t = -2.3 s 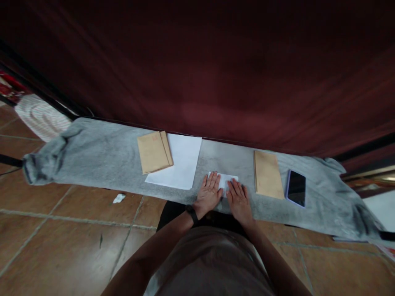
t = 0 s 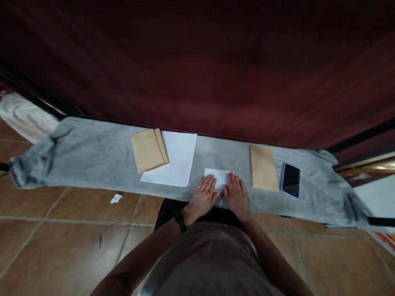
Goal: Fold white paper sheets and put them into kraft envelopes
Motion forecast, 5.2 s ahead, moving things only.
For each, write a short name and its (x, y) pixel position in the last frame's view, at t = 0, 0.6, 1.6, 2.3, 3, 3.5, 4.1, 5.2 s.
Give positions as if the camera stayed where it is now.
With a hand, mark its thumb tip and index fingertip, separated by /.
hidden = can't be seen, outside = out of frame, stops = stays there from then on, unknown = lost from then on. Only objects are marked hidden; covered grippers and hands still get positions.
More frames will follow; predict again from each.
folded white paper: (219, 180) (219, 179) (221, 177) (219, 169) (227, 171) (222, 180) stops
left hand: (218, 194)/(216, 180) (213, 184)/(210, 171) (211, 176)/(210, 174) (213, 169)/(211, 170) (215, 176)/(212, 174) (215, 182)/(211, 173) (213, 185)/(215, 180) (220, 188)/(217, 174)
right hand: (225, 188)/(228, 176) (227, 178)/(227, 170) (232, 167)/(230, 165) (221, 186)/(216, 168) (231, 175)/(227, 170) (227, 193)/(221, 177) (225, 190)/(226, 178) (225, 188)/(227, 176)

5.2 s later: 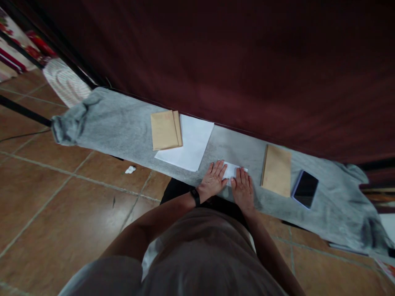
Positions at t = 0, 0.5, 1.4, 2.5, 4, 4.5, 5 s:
left hand: (227, 180)/(227, 166) (225, 182)/(224, 167) (212, 182)/(223, 179) (215, 167)/(216, 158) (217, 174)/(215, 160) (209, 169)/(219, 163) (222, 184)/(221, 172)
right hand: (233, 181)/(237, 170) (237, 182)/(245, 171) (239, 183)/(247, 173) (235, 171)/(236, 162) (240, 168)/(234, 165) (238, 182)/(233, 180) (231, 183)/(231, 172)

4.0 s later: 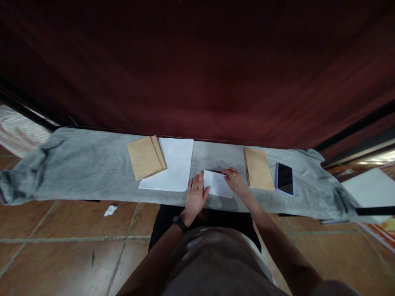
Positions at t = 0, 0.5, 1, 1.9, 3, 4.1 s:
kraft envelope: (144, 158) (144, 158) (144, 158) (127, 164) (191, 178) (202, 181)
left hand: (208, 188)/(203, 174) (198, 185)/(207, 176) (214, 197)/(211, 184) (127, 175)/(122, 176) (204, 194)/(202, 198) (202, 194)/(205, 170)
right hand: (227, 175)/(221, 174) (229, 190)/(224, 189) (223, 192)/(220, 182) (221, 192)/(221, 180) (208, 183)/(206, 183) (221, 181)/(220, 179)

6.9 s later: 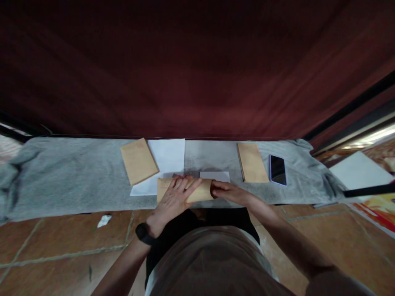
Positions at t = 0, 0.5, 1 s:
kraft envelope: (186, 190) (178, 186) (177, 185)
left hand: (192, 200)/(201, 179) (186, 195)/(190, 171) (186, 195)/(188, 171)
right hand: (213, 190)/(210, 189) (222, 184)/(230, 179) (228, 182)/(228, 181)

